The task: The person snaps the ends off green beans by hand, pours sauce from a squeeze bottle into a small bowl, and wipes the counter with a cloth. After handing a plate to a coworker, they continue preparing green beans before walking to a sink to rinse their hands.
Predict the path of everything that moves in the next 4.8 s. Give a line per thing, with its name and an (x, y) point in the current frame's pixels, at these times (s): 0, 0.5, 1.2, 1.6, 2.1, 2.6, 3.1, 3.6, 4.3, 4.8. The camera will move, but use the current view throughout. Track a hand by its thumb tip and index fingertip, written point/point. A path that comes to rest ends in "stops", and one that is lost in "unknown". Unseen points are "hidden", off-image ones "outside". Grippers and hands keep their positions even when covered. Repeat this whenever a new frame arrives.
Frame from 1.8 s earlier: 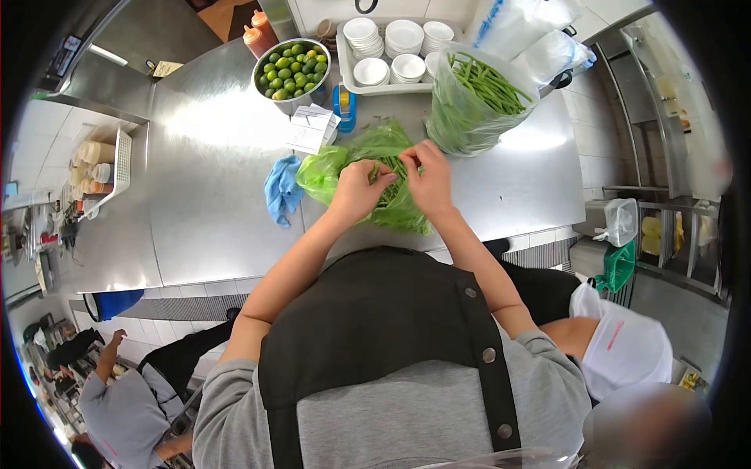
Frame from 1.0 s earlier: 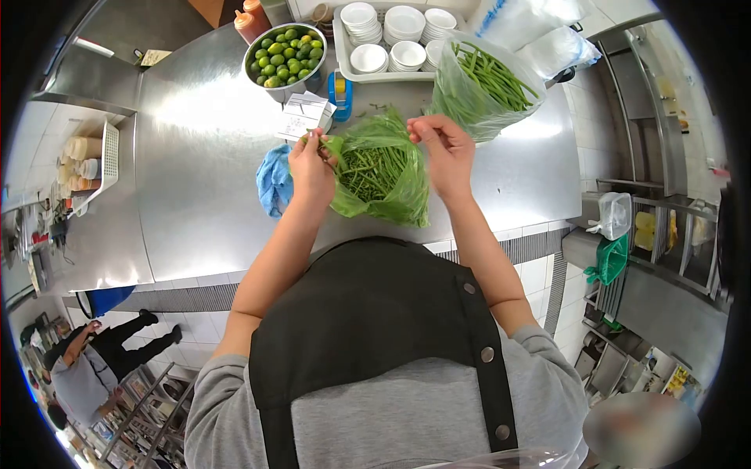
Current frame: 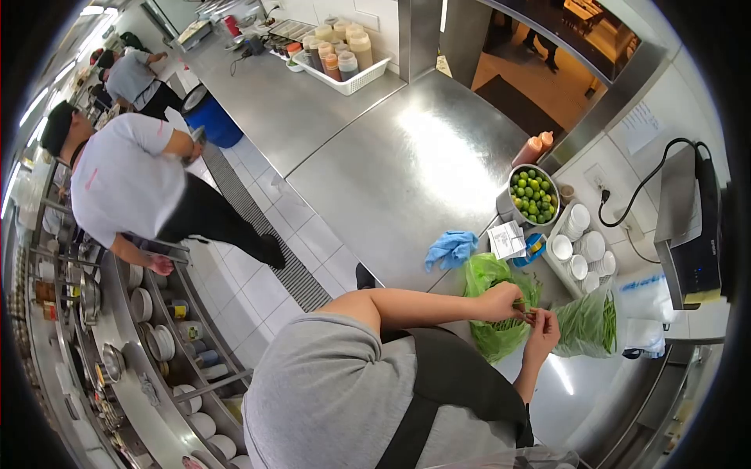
bunch of green beans: (518, 307) (508, 294) (501, 267) (474, 299) (474, 293) (508, 285) (498, 260) (500, 260) (504, 267) (495, 275)
left hand: (518, 318)/(516, 310) (519, 308)/(518, 303) (517, 274)/(517, 273) (485, 285)/(484, 290) (477, 300)/(481, 292) (524, 298)/(523, 295) (521, 264)/(518, 263) (518, 277)/(514, 274) (518, 282)/(516, 280) (512, 278)/(507, 278)
right hand: (536, 311)/(536, 314) (515, 313)/(514, 318) (529, 320)/(526, 323) (512, 319)/(514, 312) (512, 302)/(516, 298) (511, 318)/(514, 315) (514, 308)/(518, 306) (512, 321)/(517, 316) (525, 306)/(525, 305) (516, 319)/(520, 318)

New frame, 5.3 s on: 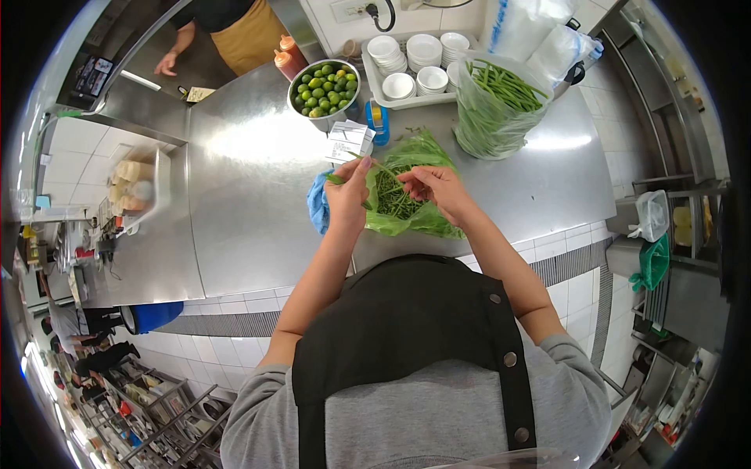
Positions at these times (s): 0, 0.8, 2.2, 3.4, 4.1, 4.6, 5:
bunch of green beans: (338, 179) (367, 185) (353, 188) (345, 177) (358, 190) (382, 211) (381, 183)
left hand: (367, 162)/(370, 164) (395, 185)/(393, 180) (373, 177)/(364, 187) (372, 161)/(373, 161) (357, 172)/(362, 171) (387, 182)/(383, 194) (409, 182)/(407, 174)
right hand: (410, 176)/(402, 181) (402, 179)/(403, 182) (417, 186)/(410, 182) (398, 186)/(401, 193) (416, 196)/(415, 193) (425, 165)/(424, 158) (418, 162)/(419, 153)

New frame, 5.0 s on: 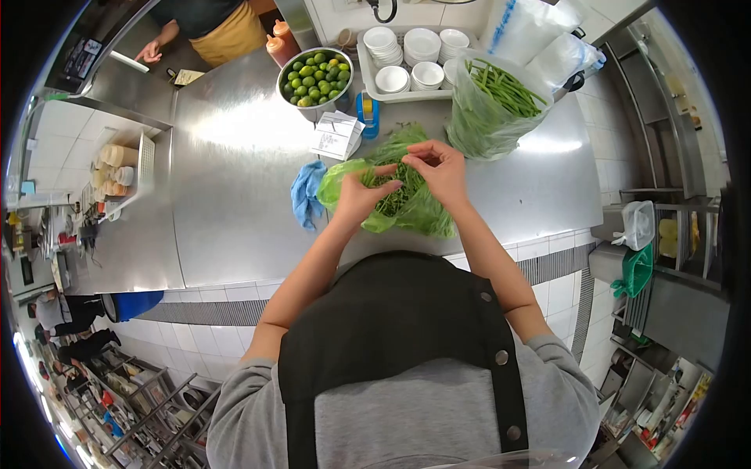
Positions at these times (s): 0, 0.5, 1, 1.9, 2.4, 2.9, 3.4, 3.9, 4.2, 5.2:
bunch of green beans: (368, 179) (367, 177) (330, 169) (363, 195) (361, 182) (332, 171) (341, 182) (384, 216) (383, 241) (365, 171)
left hand: (397, 180)/(396, 172) (392, 181)/(385, 177) (357, 158)/(360, 160) (361, 167)/(369, 182) (390, 178)/(391, 173) (360, 160)/(358, 161) (375, 172)/(372, 172) (387, 190)/(393, 199) (406, 215)/(384, 228) (397, 171)/(395, 164)
right hand: (408, 159)/(409, 151) (397, 165)/(397, 163) (389, 182)/(395, 192) (416, 159)/(414, 153) (398, 182)/(401, 177) (383, 184)/(384, 185) (395, 173)/(406, 175) (409, 165)/(402, 154) (413, 168)/(411, 158) (396, 186)/(402, 181)

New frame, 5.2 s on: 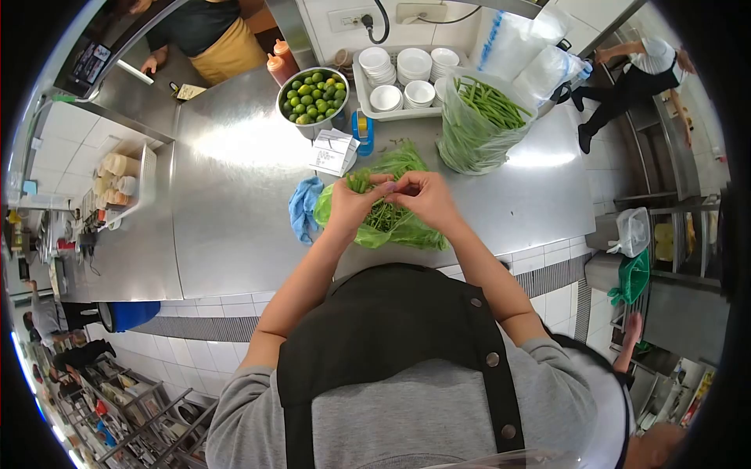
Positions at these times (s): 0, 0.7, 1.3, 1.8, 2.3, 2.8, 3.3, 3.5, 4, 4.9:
bunch of green beans: (359, 184) (366, 183) (341, 185) (319, 205) (330, 213) (369, 244) (366, 218) (373, 206) (367, 198) (372, 187)
left hand: (389, 184)/(388, 178) (392, 193)/(378, 177) (364, 172)/(364, 172) (339, 193)/(338, 195) (320, 194)/(329, 191) (377, 210)/(377, 231) (382, 207)/(377, 225) (391, 200)/(401, 207) (386, 196)/(396, 199) (397, 184)/(395, 181)
right hand: (389, 198)/(395, 194) (392, 180)/(401, 183) (383, 224)/(386, 217) (361, 239)/(369, 243) (357, 256)/(356, 250) (395, 202)/(393, 198) (415, 190)/(416, 170) (424, 195)/(412, 174) (413, 177)/(404, 161) (395, 192)/(401, 188)

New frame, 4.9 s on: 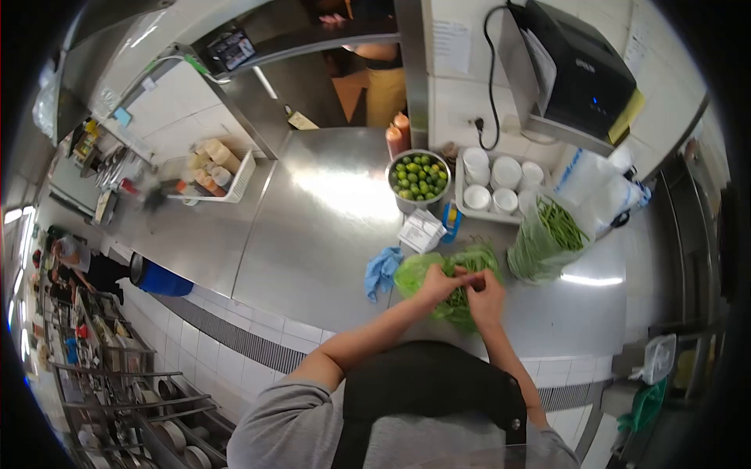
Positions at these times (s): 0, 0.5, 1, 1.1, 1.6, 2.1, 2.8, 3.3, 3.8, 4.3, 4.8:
bunch of green beans: (448, 272) (434, 250) (436, 256) (437, 258) (438, 262) (441, 267) (419, 255) (419, 255) (414, 267) (409, 260) (449, 265)
left hand: (470, 275)/(468, 272) (462, 249)/(463, 245) (467, 267)/(462, 251) (467, 271)/(462, 256) (466, 275)/(463, 270) (463, 273)/(463, 275) (445, 246)/(446, 245) (441, 245)/(443, 245) (417, 246)/(425, 245) (427, 255)/(427, 259) (459, 273)/(456, 265)
right hand: (466, 282)/(472, 279) (461, 276)/(471, 274) (472, 265)/(468, 265) (473, 265)/(469, 266) (472, 268)/(472, 267) (475, 272)/(479, 277) (461, 278)/(467, 282) (454, 272)/(454, 277) (473, 277)/(474, 274) (466, 267)/(468, 265) (470, 272)/(474, 271)

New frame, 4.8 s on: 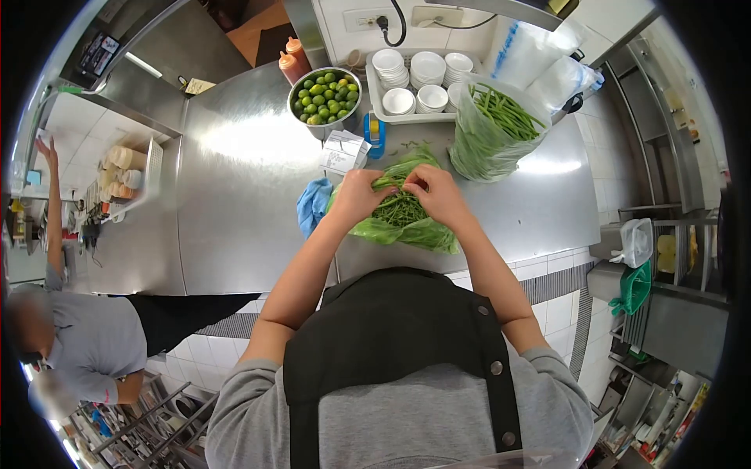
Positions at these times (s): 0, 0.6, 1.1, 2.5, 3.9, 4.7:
bunch of green beans: (380, 184) (335, 167) (331, 188) (354, 208) (359, 220) (378, 195)
left hand: (394, 191)/(389, 182) (359, 153)/(357, 154) (331, 167)/(333, 168) (369, 198)/(376, 201) (373, 207)/(376, 210) (410, 192)/(408, 189)
right hand: (408, 187)/(412, 185) (384, 198)/(392, 194) (413, 190)/(412, 184) (405, 185)/(405, 176) (437, 187)/(436, 171) (419, 201)/(414, 195)

